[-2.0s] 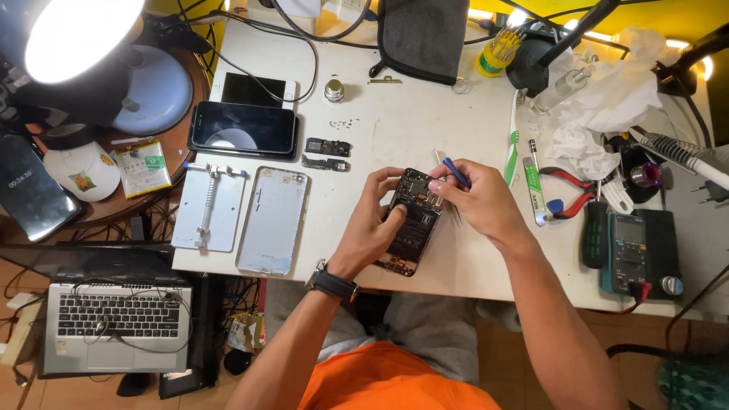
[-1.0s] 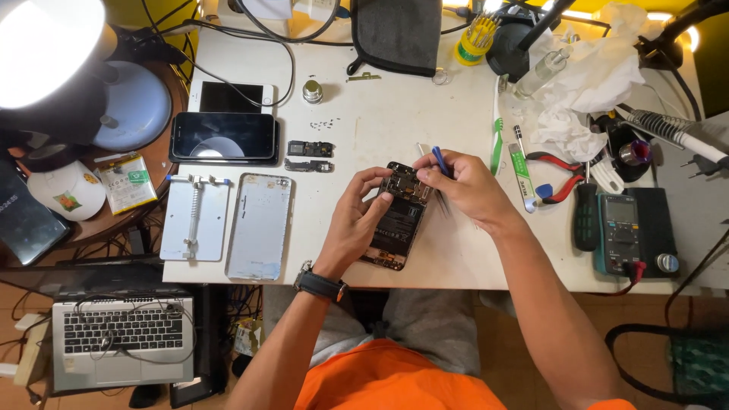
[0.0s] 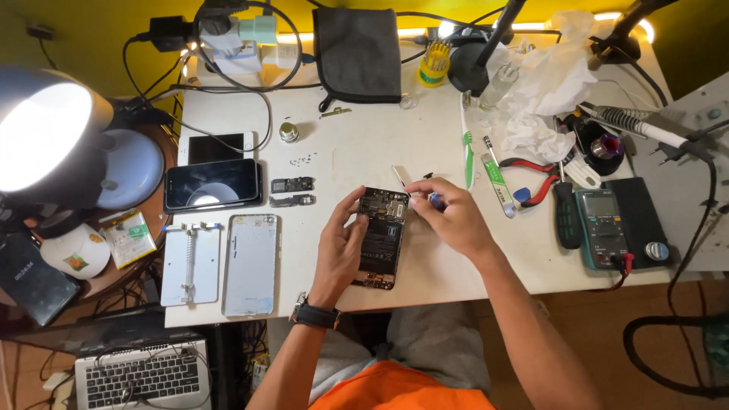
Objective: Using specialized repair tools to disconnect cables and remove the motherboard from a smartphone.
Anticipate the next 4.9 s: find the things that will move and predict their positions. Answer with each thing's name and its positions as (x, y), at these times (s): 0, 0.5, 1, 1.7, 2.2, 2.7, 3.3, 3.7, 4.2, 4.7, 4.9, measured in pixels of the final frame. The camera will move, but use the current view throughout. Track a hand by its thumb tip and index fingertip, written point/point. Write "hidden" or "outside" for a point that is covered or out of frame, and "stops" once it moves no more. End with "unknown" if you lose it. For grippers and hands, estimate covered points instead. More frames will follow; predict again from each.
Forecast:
opened black smartphone chassis: (379, 238) (380, 237) (380, 239) (371, 254) (365, 255) (369, 245) (357, 252) (365, 255) stops
phone motherboard: (384, 205) (384, 204) (385, 206) (372, 217) (366, 216) (374, 211) (371, 216) (372, 218) (368, 218) stops
blue plastic pry tool: (436, 200) (432, 207) (436, 196) (411, 215) (396, 221) (404, 226) (403, 234) (407, 238) (414, 235) (449, 233) (445, 233)
left hand: (358, 221)/(359, 189) (366, 216)/(363, 188) (365, 220)/(362, 191) (360, 228)/(360, 201) (355, 229)/(351, 201) (363, 244)/(343, 207) (345, 233)/(351, 193) (347, 231)/(364, 201) (339, 226)/(375, 212) (328, 224)/(371, 205) (330, 225)/(377, 207)
right hand: (410, 201)/(406, 189) (407, 205)/(406, 192) (409, 202)/(406, 194) (388, 213)/(385, 203) (379, 230)/(378, 205) (381, 226)/(383, 195) (380, 223)/(370, 195) (379, 228)/(372, 199) (381, 236)/(382, 199) (413, 220)/(407, 200) (409, 220)/(402, 202)

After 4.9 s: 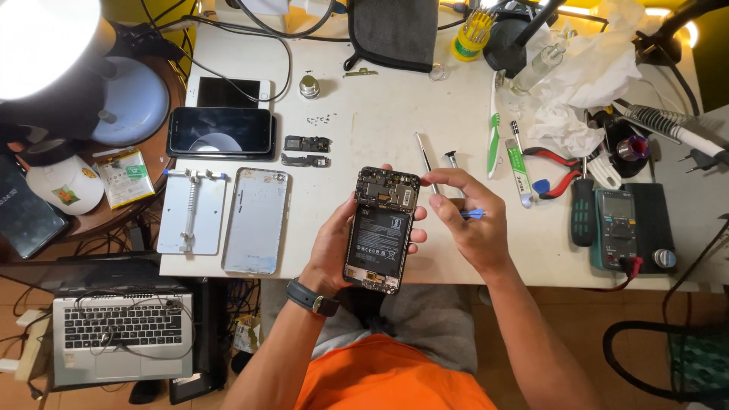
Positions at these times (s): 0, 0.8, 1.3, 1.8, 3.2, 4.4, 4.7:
opened black smartphone chassis: (380, 230) (376, 228) (379, 222) (392, 226) (389, 225) (386, 217) (387, 215)
phone motherboard: (388, 189) (382, 187) (394, 185) (414, 186) (416, 189) (387, 183) (389, 184)
blue plastic pry tool: (472, 214) (461, 211) (421, 218) (425, 225) (433, 227) (442, 219) (443, 219)
left hand: (353, 190)/(402, 178) (347, 184)/(406, 186) (382, 193)/(380, 174) (399, 200)/(392, 166) (396, 201)/(395, 172) (350, 189)/(358, 177) (363, 193)/(362, 194)
right hand: (435, 196)/(430, 176) (420, 196)/(415, 176) (387, 202)/(409, 169) (409, 193)/(419, 185) (415, 201)/(420, 193) (402, 208)/(412, 185) (405, 207)/(416, 183)

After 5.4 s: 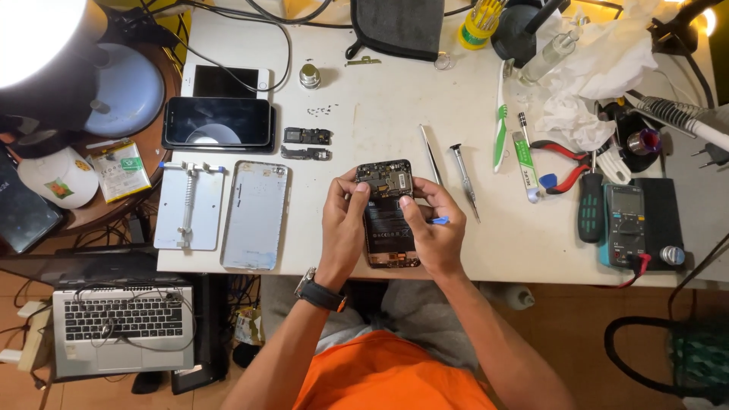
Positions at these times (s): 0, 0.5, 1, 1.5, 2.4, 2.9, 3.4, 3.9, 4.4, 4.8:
phone motherboard: (385, 181) (384, 181) (385, 181) (386, 179) (346, 175) (321, 185) stops
blue plastic pry tool: (439, 221) (436, 222) (438, 221) (440, 219) (455, 216) (450, 215) (439, 213) (437, 195) (457, 185) (463, 185)
small flat metal tray: hidden hidden hidden hidden (415, 180) (410, 179) (405, 182) (408, 184) (414, 180) (430, 175)
left hand: (355, 185)/(356, 199) (359, 184)/(362, 196) (358, 183)/(360, 196) (360, 184)/(362, 199) (326, 179)/(346, 180) (327, 182)/(334, 199) stops
right hand: (406, 199)/(413, 181) (405, 199)/(411, 183) (406, 198)/(412, 182) (407, 197)/(413, 180) (420, 195)/(433, 169) (414, 193)/(426, 172) (406, 191)/(419, 181) (421, 176)/(422, 171) (424, 179)/(419, 183) (438, 173)/(435, 173)

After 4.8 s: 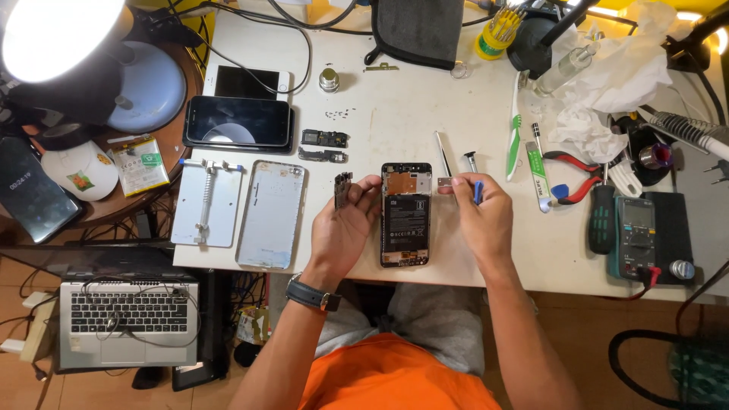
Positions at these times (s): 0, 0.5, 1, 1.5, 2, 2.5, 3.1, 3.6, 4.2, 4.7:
phone motherboard: (342, 190) (345, 191) (372, 196) (452, 184) (479, 208) (481, 220) (482, 230) (477, 230) (471, 230) (469, 228)
blue plastic pry tool: (477, 192) (484, 196) (401, 228) (467, 214) (526, 224) (531, 237) (530, 257) (519, 256) (517, 253) (513, 254)
small flat metal tray: (445, 181) (461, 177) stops
left hand: (346, 186)/(351, 201) (347, 188)/(352, 202) (354, 198)/(369, 192) (400, 204)/(397, 183) (430, 206)/(428, 189) (458, 242)/(457, 209) (449, 229)/(460, 207) (452, 221)/(456, 202) (445, 225)/(444, 207) (440, 216)/(443, 200)
right hand: (454, 180)/(450, 180) (474, 183)/(478, 171) (362, 220)/(373, 173) (436, 190)/(467, 177) (461, 204)/(481, 219) (458, 217)/(481, 233) (464, 234)/(493, 252) (461, 234)/(487, 247) (457, 235)/(476, 243) (455, 234)/(478, 241)

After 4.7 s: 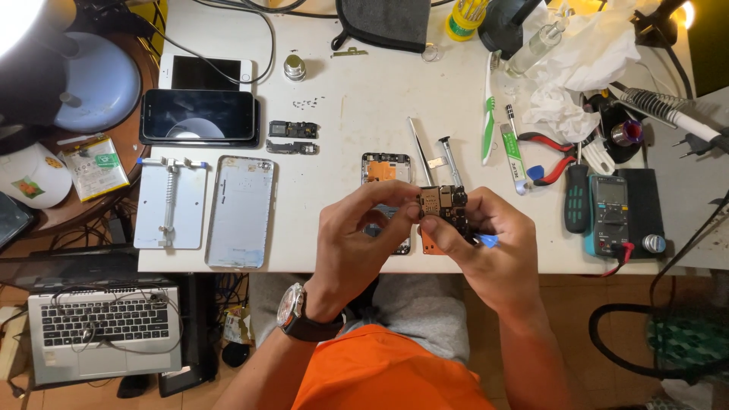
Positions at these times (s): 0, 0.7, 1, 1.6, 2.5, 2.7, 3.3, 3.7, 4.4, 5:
phone motherboard: (441, 215) (427, 220) (428, 221) (424, 221) (426, 221) (426, 221) (419, 223) (418, 220) (418, 219) (410, 210)
blue plastic pry tool: (486, 239) (491, 240) (494, 241) (485, 244) (485, 245) (485, 246) (469, 246) (461, 240) (464, 241) (452, 227)
left hand: (411, 205)/(413, 188) (398, 204)/(401, 192) (400, 206)/(405, 198) (396, 204)/(399, 193) (397, 211)/(402, 199) (396, 212)/(402, 202) (391, 204)/(399, 201) (389, 202)/(397, 193) (394, 210)/(398, 199) (377, 196)/(389, 192)
right hand: (427, 222)/(452, 228) (438, 213)/(440, 220) (439, 214)/(446, 224) (439, 218)/(446, 225) (440, 215)/(443, 226) (438, 218)/(441, 228) (431, 218)/(435, 228) (430, 214)/(430, 223) (427, 214)/(429, 222) (424, 207)/(423, 212)

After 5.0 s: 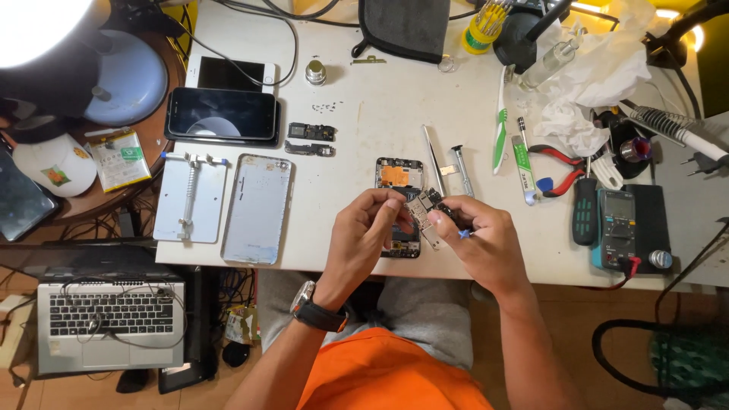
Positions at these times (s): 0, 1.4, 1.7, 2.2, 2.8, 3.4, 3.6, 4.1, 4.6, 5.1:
phone motherboard: (428, 214) (434, 204) (402, 202) (348, 177) (325, 186) (311, 185) stops
blue plastic pry tool: (465, 233) (475, 231) (449, 224) (502, 176) (500, 178) (480, 175) (478, 176) (500, 194) stops
left hand: (393, 200)/(404, 198) (420, 208)/(421, 186) (389, 200)/(387, 189) (342, 176)/(341, 165) (326, 202)/(322, 196) (349, 193)/(345, 177) (380, 191)/(376, 175) (377, 187)/(376, 171) (395, 181)/(389, 163) (395, 186)/(397, 170)
right hand: (438, 213)/(436, 219) (440, 214)/(440, 201) (416, 209)/(414, 193) (498, 172)/(497, 165) (493, 175)/(495, 170) (484, 184)/(489, 164) (484, 180)/(491, 160) (454, 165)/(453, 144) (451, 168)/(449, 150) (444, 165)/(441, 154)

